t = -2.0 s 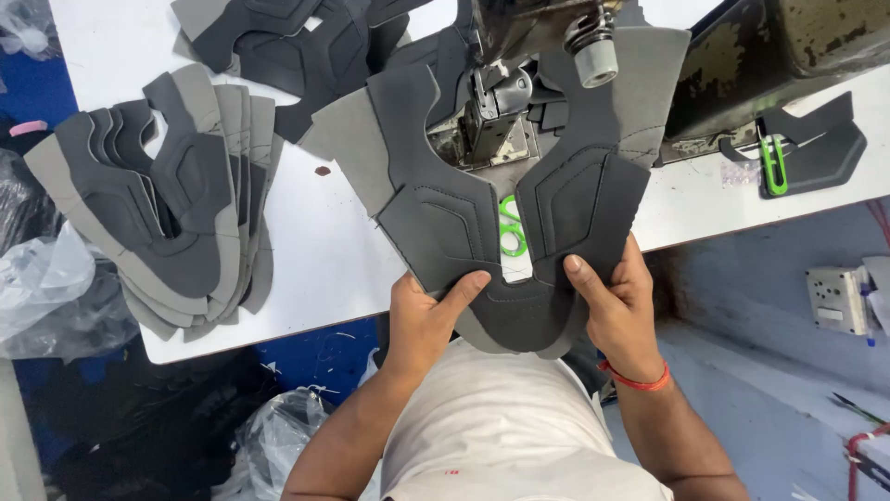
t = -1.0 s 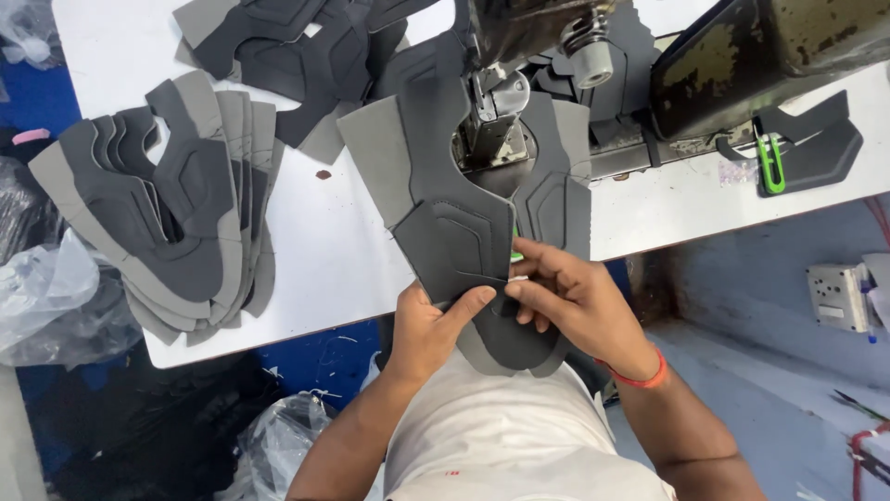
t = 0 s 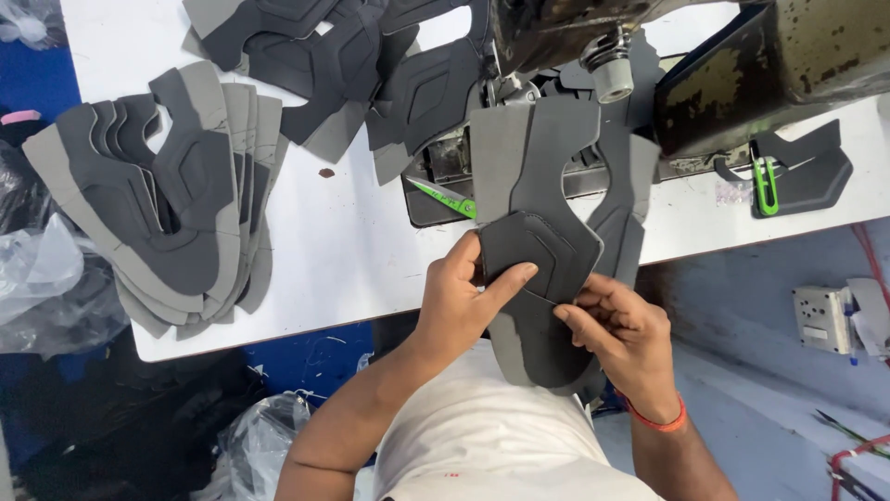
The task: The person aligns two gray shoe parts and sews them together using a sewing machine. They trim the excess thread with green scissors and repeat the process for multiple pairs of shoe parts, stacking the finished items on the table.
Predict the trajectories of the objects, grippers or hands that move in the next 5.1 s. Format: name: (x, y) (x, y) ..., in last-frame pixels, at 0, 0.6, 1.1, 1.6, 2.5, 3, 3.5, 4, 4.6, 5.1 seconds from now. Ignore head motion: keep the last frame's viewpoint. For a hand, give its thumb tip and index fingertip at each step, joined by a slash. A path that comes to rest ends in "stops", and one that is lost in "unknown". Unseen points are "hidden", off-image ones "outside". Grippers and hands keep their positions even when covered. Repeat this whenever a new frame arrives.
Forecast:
gray shoe upper with dark overlay: (549, 239) (547, 245) (538, 240) (538, 229) (523, 196) (511, 168) (510, 156) (507, 152) (508, 126) (507, 102)
left hand: (530, 271)/(516, 250) (508, 244)/(497, 252) (495, 229)/(482, 245) (492, 216)/(485, 204) (481, 159)/(476, 147) (472, 125)/(462, 103) (485, 153)/(465, 119) (482, 182)/(460, 131) (478, 152)/(454, 99) (472, 113)/(449, 64)
right hand: (567, 312)/(571, 277) (561, 309)/(572, 272) (554, 304)/(564, 263) (554, 298)/(566, 249) (549, 246)/(559, 196) (537, 210)/(549, 157) (542, 194)/(557, 143) (539, 190)/(550, 141) (536, 160)/(550, 115) (529, 120)/(556, 87)

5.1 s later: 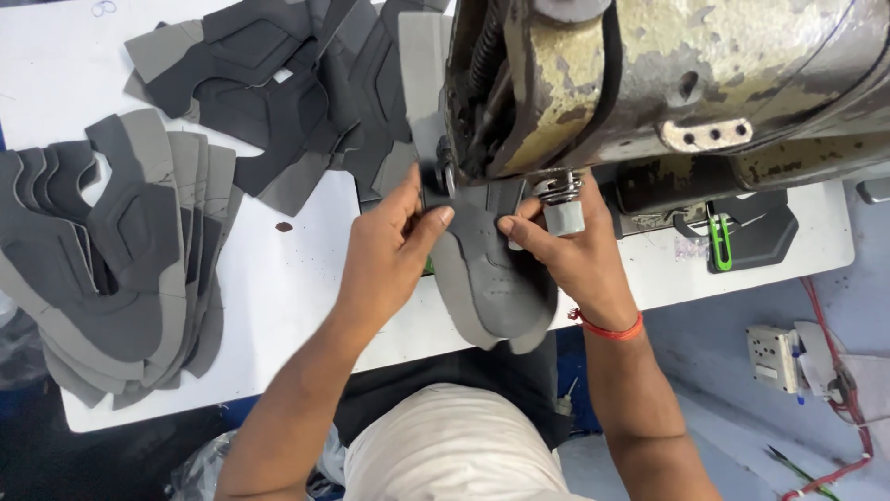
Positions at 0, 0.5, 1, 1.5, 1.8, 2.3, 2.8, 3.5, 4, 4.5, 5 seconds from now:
gray shoe upper with dark overlay: (483, 202) (431, 227) (392, 245) (396, 248) (400, 241) (402, 223) (440, 231) (455, 229) (456, 227) (429, 193) (404, 185)
left hand: (448, 214)/(423, 158) (433, 173)/(455, 146) (435, 237)/(422, 180) (431, 239)/(426, 190) (433, 236)/(425, 183) (430, 203)/(427, 150) (429, 190)/(424, 145) (428, 190)/(423, 142) (431, 180)/(432, 133) (423, 209)/(418, 153) (433, 224)/(413, 170)
right hand: (505, 221)/(532, 190) (463, 236)/(481, 189) (457, 237)/(469, 195) (482, 234)/(487, 197) (484, 230)/(489, 195) (485, 249)/(485, 207) (510, 274)/(471, 303) (486, 265)/(471, 261) (464, 277)/(454, 291) (541, 256)/(554, 283) (517, 254)/(541, 216)

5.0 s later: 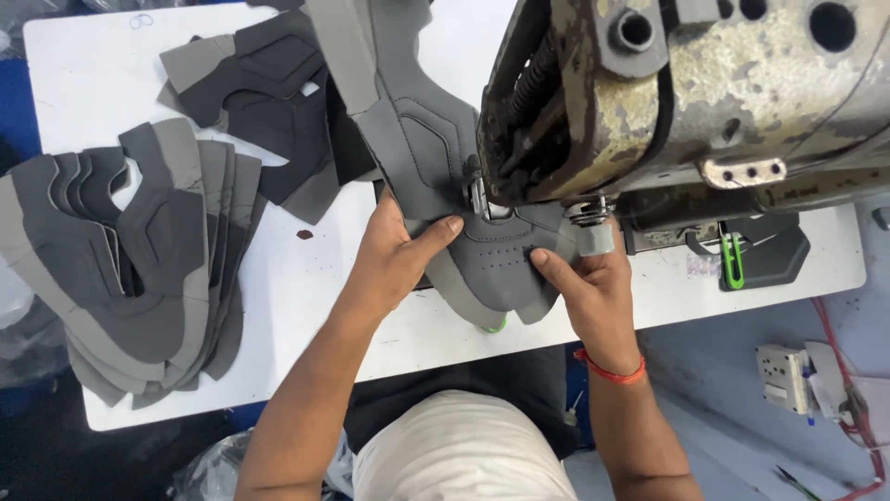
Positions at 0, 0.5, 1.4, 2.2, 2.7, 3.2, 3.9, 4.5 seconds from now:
gray shoe upper with dark overlay: (445, 181) (439, 180) (437, 191) (403, 246) (403, 246) (403, 246) (403, 246) (444, 243)
gray two-tone shoe upper: (386, 35) (386, 35) (386, 35) (207, 79) (243, 206) (316, 187) (252, 92) (298, 59)
green scissors: (492, 327) (492, 327) (492, 327) (470, 326) (336, 437) (360, 388) (461, 306) (482, 303)
left hand: (457, 222)/(438, 168) (460, 215)/(435, 171) (453, 213)/(442, 193) (208, 120)/(160, 65) (241, 336)/(176, 304) (342, 347)/(308, 301) (219, 190)/(74, 144) (468, 273)/(501, 283)
right hand: (537, 254)/(561, 218) (547, 216)/(570, 177) (602, 201)/(585, 192) (501, 357)/(513, 349) (448, 445)/(400, 450) (365, 474)/(405, 346) (473, 336)/(502, 318) (586, 253)/(603, 201)

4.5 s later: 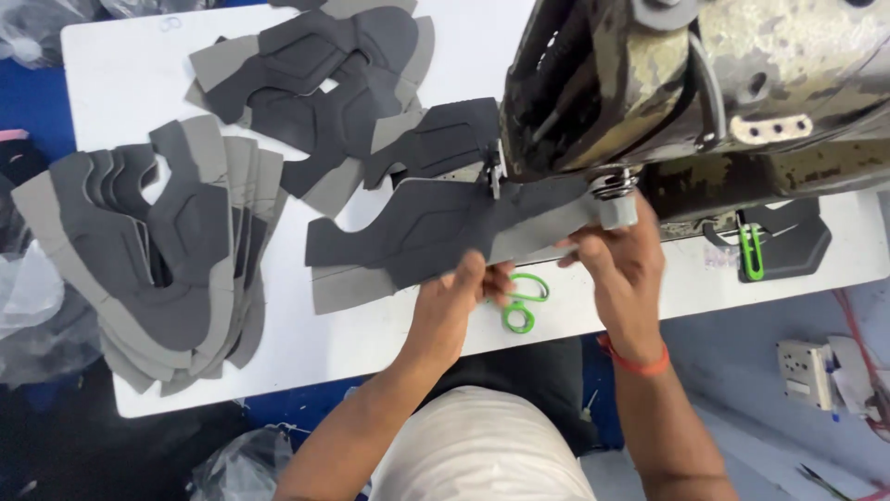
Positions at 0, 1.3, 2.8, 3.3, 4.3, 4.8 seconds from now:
gray shoe upper with dark overlay: (452, 216) (408, 150) (437, 162) stops
gray two-tone shoe upper: (139, 250) (139, 250) (164, 249) (19, 261) (563, 300) (558, 295)
small dark gray overlay panel: hidden hidden hidden (639, 238) (575, 335) (544, 301)
left hand: (473, 260)/(505, 273) (456, 171)/(463, 181) (161, 255)/(81, 274) (96, 276)/(33, 284) (532, 315)/(529, 292) (539, 333)/(532, 307)
right hand: (586, 237)/(601, 188) (540, 188)/(542, 203) (649, 112)/(666, 107) (675, 259)/(671, 222) (600, 363)/(600, 339) (548, 361)/(546, 335)

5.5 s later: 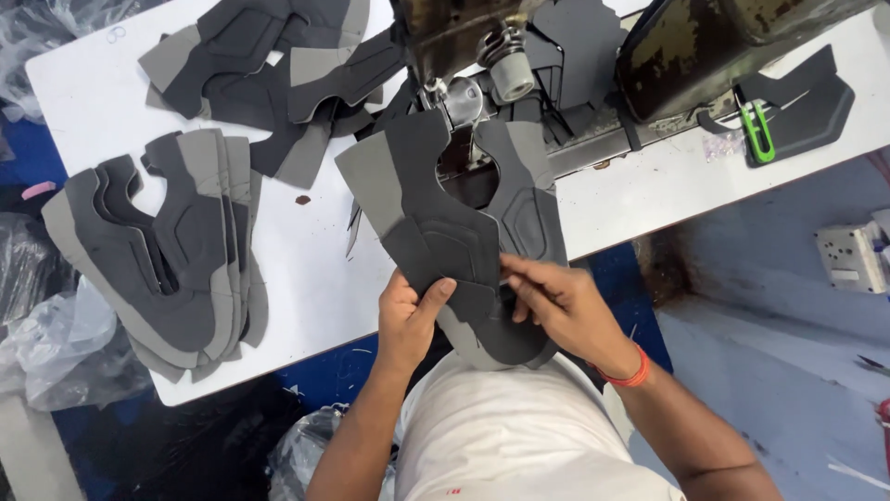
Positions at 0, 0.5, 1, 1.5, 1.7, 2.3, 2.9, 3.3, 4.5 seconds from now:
gray two-tone shoe upper: (470, 237) (461, 242) (466, 245) (469, 244) (471, 246) (488, 222) (488, 224) (488, 225) (482, 232)
small dark gray overlay panel: (448, 250) (441, 259) (446, 262) (449, 270) (426, 259) (428, 250) (428, 251) (428, 253) (431, 258)
left hand: (450, 283)/(445, 262) (457, 291)/(441, 262) (459, 300)/(445, 263) (474, 309)/(474, 299) (465, 303)/(466, 293) (468, 293)/(466, 283) stops
right hand: (518, 283)/(503, 256) (495, 301)/(491, 262) (497, 303)/(492, 265) (509, 312)/(506, 274) (576, 274)/(618, 221) (548, 300)/(560, 250) (549, 300)/(561, 249) stops

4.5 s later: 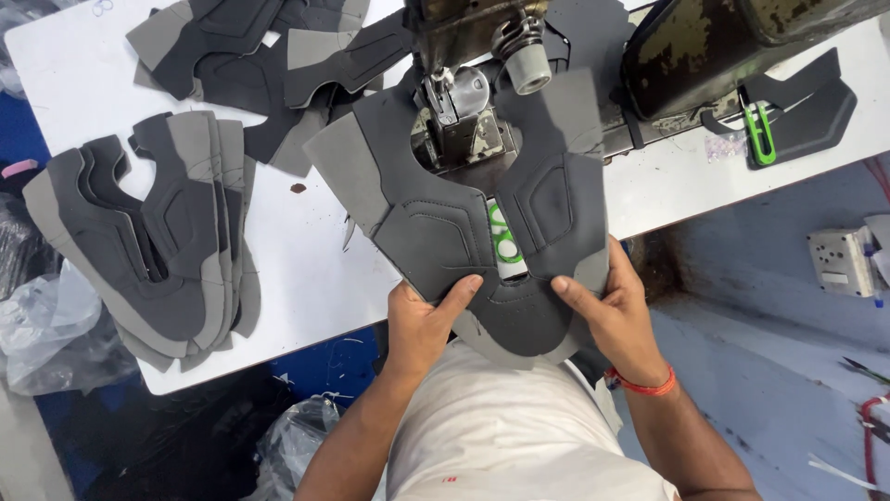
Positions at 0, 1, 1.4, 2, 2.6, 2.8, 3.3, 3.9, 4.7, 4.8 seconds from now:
gray two-tone shoe upper: (487, 216) (474, 228) (471, 233) (475, 233) (501, 237) (505, 234) (499, 236) stops
small dark gray overlay panel: (434, 242) (443, 242) (451, 238) (461, 237) (489, 254) (493, 244) (492, 239) (490, 243) stops
left hand: (476, 281)/(473, 270) (478, 282)/(477, 266) (478, 284)/(475, 266) (479, 289)/(479, 270) (496, 306)/(488, 286) (501, 299)/(492, 274) (496, 293)/(487, 258) (483, 277)/(474, 237) stops
right hand: (555, 283)/(570, 229) (509, 280)/(503, 244) (509, 277)/(503, 248) (513, 283)/(510, 249) (529, 298)/(529, 260) (535, 290)/(540, 249) (535, 294)/(543, 238) (536, 297)/(543, 239) (531, 307)/(559, 209) (531, 308)/(557, 211)

